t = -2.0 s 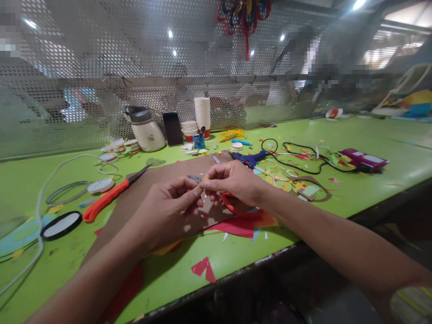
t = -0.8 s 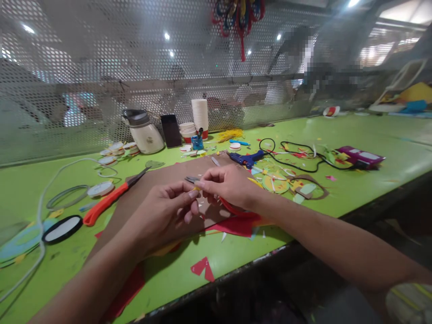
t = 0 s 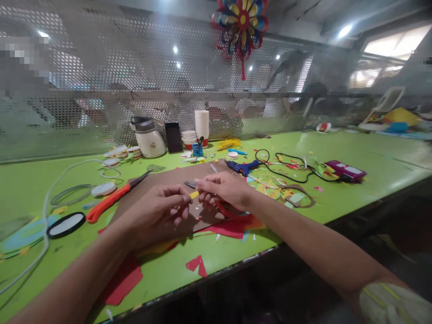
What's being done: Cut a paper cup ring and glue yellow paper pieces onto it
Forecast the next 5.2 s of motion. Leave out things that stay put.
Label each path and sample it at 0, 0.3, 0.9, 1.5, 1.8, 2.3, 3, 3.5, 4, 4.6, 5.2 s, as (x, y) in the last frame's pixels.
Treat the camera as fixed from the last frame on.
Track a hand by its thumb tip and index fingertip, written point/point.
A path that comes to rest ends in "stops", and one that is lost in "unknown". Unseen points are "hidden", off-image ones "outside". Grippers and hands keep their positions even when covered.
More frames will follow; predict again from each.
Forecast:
small yellow paper strip: (194, 194) (190, 187) (188, 184) (186, 183) (178, 179) (160, 172) (146, 169) (139, 165) (149, 169) (154, 171) (148, 168)
large scissors with red and yellow handles: (215, 199) (215, 199) (215, 199) (215, 199) (215, 199) (216, 196) (217, 187) (198, 189) (205, 197) (205, 193) (204, 189)
left hand: (194, 197)/(191, 206) (198, 194)/(194, 197) (192, 187)/(190, 190) (190, 184)/(188, 189) (182, 180)/(180, 184) (164, 173)/(162, 174) (151, 168)/(148, 171) (144, 164)/(141, 168) (155, 166)/(153, 172) (162, 171)/(158, 171) (155, 166)/(154, 169)
right hand: (190, 186)/(200, 196) (194, 184)/(201, 189) (193, 184)/(198, 191) (188, 184)/(195, 194) (196, 180)/(198, 190) (229, 200)/(223, 192) (223, 196)/(216, 190) (191, 204)/(196, 198) (195, 206)/(198, 208) (197, 201)/(196, 204) (199, 197)/(197, 201)

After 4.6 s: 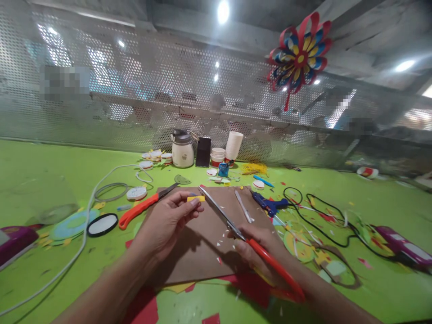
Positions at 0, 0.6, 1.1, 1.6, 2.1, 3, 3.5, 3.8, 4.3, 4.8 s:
small yellow paper strip: (196, 199) (191, 195) (190, 193) (189, 192) (190, 194) (193, 194) (196, 196) (197, 196) (201, 196) (227, 222)
left hand: (204, 202)/(198, 197) (200, 197)/(195, 195) (197, 197)/(193, 195) (197, 194)/(193, 193) (198, 196)/(195, 196) (200, 197)/(197, 196) (199, 196)/(199, 197) (197, 196)/(200, 197) (200, 196)/(202, 199) (225, 220)/(228, 234)
right hand: (232, 246)/(227, 242) (238, 245)/(230, 243) (234, 245)/(229, 241) (240, 247)/(231, 251) (240, 246)/(232, 251) (238, 247)/(232, 250) (241, 243)/(233, 246) (239, 242)/(232, 243) (240, 249)/(239, 245) (230, 233)/(231, 223)

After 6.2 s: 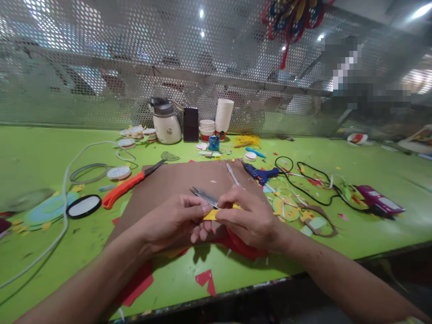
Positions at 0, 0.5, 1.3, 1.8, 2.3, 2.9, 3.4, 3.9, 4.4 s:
small yellow paper strip: (211, 215) (214, 216) (215, 211) (222, 207) (225, 210) (224, 208) (225, 206) (220, 231) (212, 194)
left hand: (215, 208)/(215, 224) (221, 215)/(218, 226) (225, 216)/(219, 224) (226, 211)/(218, 221) (215, 222)/(222, 219) (219, 213)/(223, 221) (209, 213)/(220, 212) (227, 222)/(231, 245) (216, 196)/(215, 199)
right hand: (225, 219)/(219, 227) (220, 216)/(223, 221) (223, 211)/(224, 214) (221, 210)/(223, 207) (229, 216)/(224, 214) (230, 208)/(225, 210) (228, 212)/(225, 208) (231, 225)/(229, 229) (211, 213)/(214, 210)

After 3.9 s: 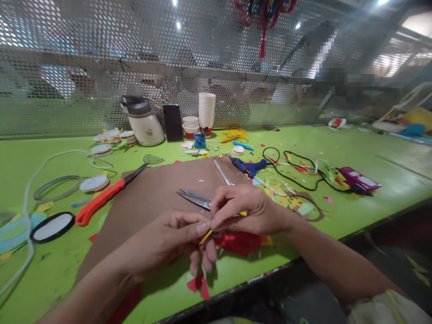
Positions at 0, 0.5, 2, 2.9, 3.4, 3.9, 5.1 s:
small yellow paper strip: (206, 237) (195, 197) (203, 203) (200, 201) stops
left hand: (213, 226)/(219, 250) (200, 199)/(199, 203) (206, 209)/(203, 211) (208, 206)/(204, 209) (208, 206)/(206, 211) stops
right hand: (218, 229)/(215, 233) (195, 219)/(199, 214) (211, 211)/(216, 213) (204, 207)/(209, 209) (203, 207)/(209, 209) (204, 206)/(208, 210) (202, 203)/(209, 209)

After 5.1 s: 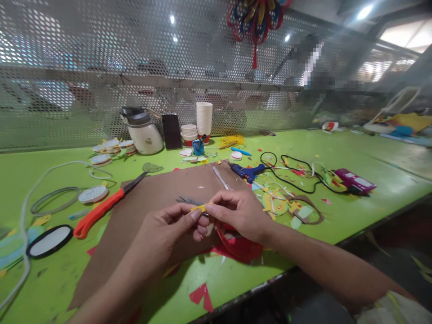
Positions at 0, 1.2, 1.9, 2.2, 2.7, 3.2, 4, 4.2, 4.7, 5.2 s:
small yellow paper strip: (200, 208) (203, 209) (203, 206) (185, 191) (145, 184) (130, 178) (157, 165) (165, 160) (161, 167) (160, 167)
large scissors with red and yellow handles: (213, 215) (213, 215) (213, 215) (213, 215) (215, 216) (212, 215) (206, 213) (208, 208) (206, 210) (204, 212)
left hand: (209, 213)/(208, 220) (205, 214)/(201, 223) (208, 209)/(202, 211) (185, 197)/(180, 199) (142, 190)/(141, 191) (125, 183)/(133, 186) (156, 173)/(158, 174) (165, 169)/(168, 170) (164, 173)/(167, 174) (162, 175)/(165, 176)
right hand: (203, 209)/(210, 216) (208, 208)/(210, 215) (205, 199)/(211, 206) (209, 198)/(209, 205) (244, 243)/(220, 222) unknown

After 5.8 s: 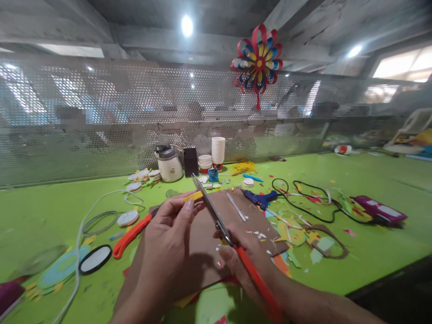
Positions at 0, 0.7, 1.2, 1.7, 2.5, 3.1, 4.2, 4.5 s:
small yellow paper strip: (194, 196) (195, 204) (201, 219) (201, 214) (202, 211) (203, 211) (200, 206) (205, 209)
large scissors with red and yellow handles: (225, 235) (235, 238) (251, 242) (246, 239) (245, 243) (243, 243) (244, 227) hidden
left hand: (195, 202)/(195, 202) (198, 205)/(195, 208) (201, 220)/(201, 225) (204, 214)/(203, 222) (205, 210)/(205, 218) (206, 209)/(206, 217) (202, 206)/(201, 210) (206, 210)/(204, 214)
right hand: (216, 249)/(213, 241) (231, 255)/(219, 244) (255, 265)/(241, 258) (245, 259)/(242, 257) (240, 264)/(235, 255) (241, 259)/(233, 252) (241, 240)/(235, 238) unknown

